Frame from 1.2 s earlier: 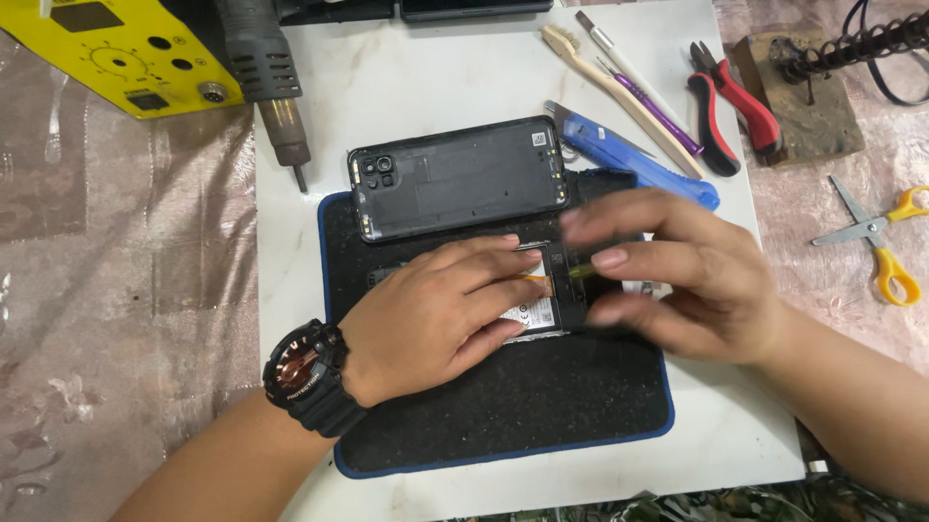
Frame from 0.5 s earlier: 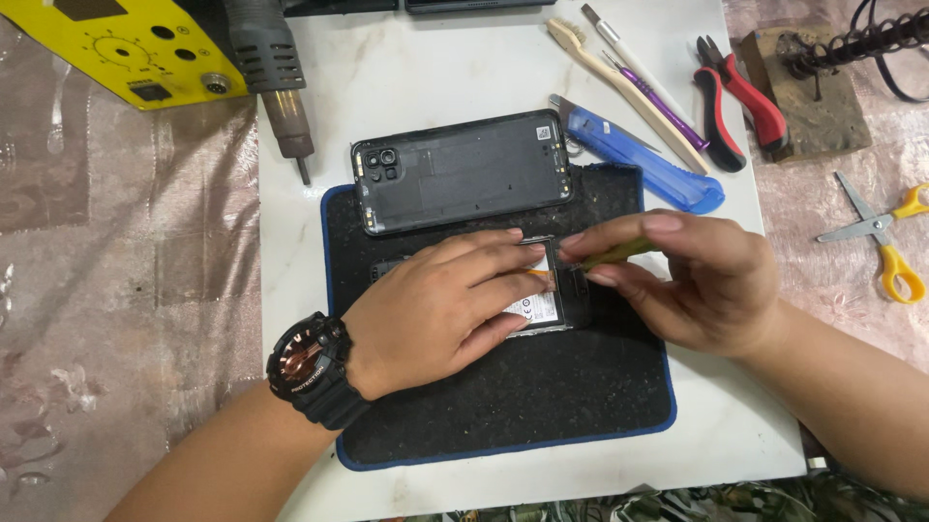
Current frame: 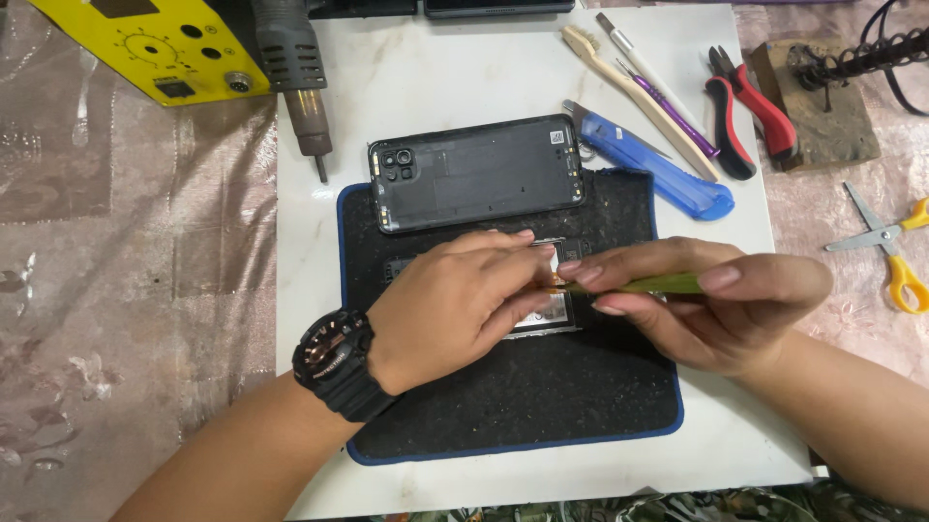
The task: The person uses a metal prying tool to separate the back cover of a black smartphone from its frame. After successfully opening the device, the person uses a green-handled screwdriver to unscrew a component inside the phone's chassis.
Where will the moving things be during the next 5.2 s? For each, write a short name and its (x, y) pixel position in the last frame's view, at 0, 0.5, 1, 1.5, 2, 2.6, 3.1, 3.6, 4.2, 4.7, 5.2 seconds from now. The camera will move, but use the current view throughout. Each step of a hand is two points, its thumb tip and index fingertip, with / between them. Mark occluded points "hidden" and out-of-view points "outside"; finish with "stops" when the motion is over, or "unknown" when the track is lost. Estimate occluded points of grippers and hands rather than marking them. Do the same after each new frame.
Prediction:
green-handled screwdriver: (653, 284) (630, 265) (617, 283) (614, 288) (591, 282) (551, 200) (596, 306) (564, 301) (616, 179) (660, 241) (652, 267)
left hand: (540, 306)/(544, 265) (539, 299)/(540, 267) (539, 301)/(539, 268) (535, 301)/(540, 264) (533, 300)/(542, 263) (534, 299)/(543, 259) (533, 293)/(524, 282) (525, 285)/(520, 286) (541, 337)/(556, 275) (535, 351)/(553, 291) (532, 347)/(551, 289)
right hand: (622, 299)/(694, 254) (652, 271)/(621, 243) (636, 284)/(600, 267) (643, 284)/(594, 264) (624, 280)/(594, 254) (576, 201)/(554, 185) (565, 315)/(553, 284) (553, 300)/(546, 277) (605, 176)/(596, 135) (653, 246)/(655, 224) (662, 279)/(685, 231)

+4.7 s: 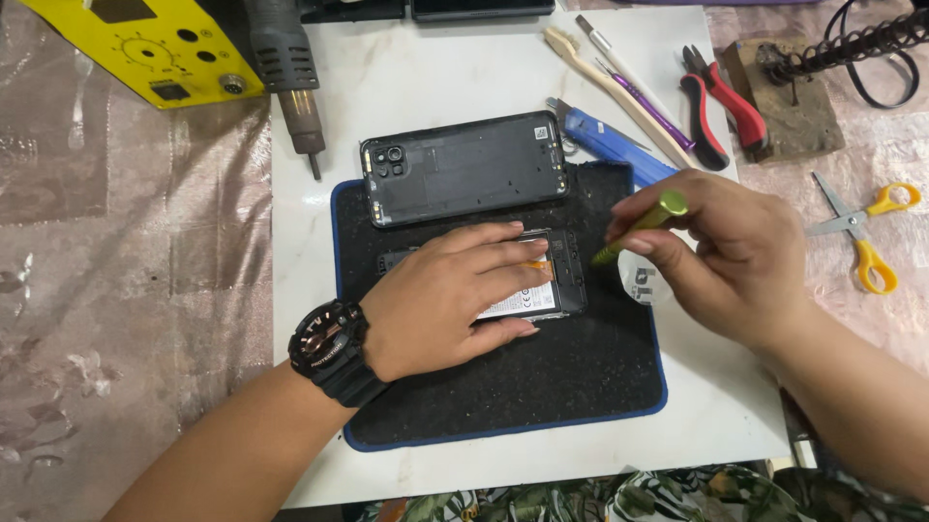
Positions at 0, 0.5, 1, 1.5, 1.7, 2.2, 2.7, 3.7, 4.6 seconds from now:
green-handled screwdriver: (642, 225) (635, 250) (628, 254) (614, 268) (604, 267) (612, 268) (602, 274) (610, 280) (607, 268)
left hand: (527, 335)/(543, 277) (524, 330)/(541, 275) (525, 332)/(542, 276) (524, 333)/(538, 277) (522, 332)/(536, 278) (522, 332)/(536, 278) (524, 332)/(536, 278) (524, 332)/(537, 281) (525, 328)/(562, 273)
right hand: (635, 230)/(637, 209) (644, 261)/(664, 214) (644, 259)/(662, 223) (605, 297)/(632, 242) (610, 280)/(617, 254) (612, 286)/(631, 262) (628, 295)/(619, 284) (620, 300)/(619, 291) (611, 286)/(624, 259)

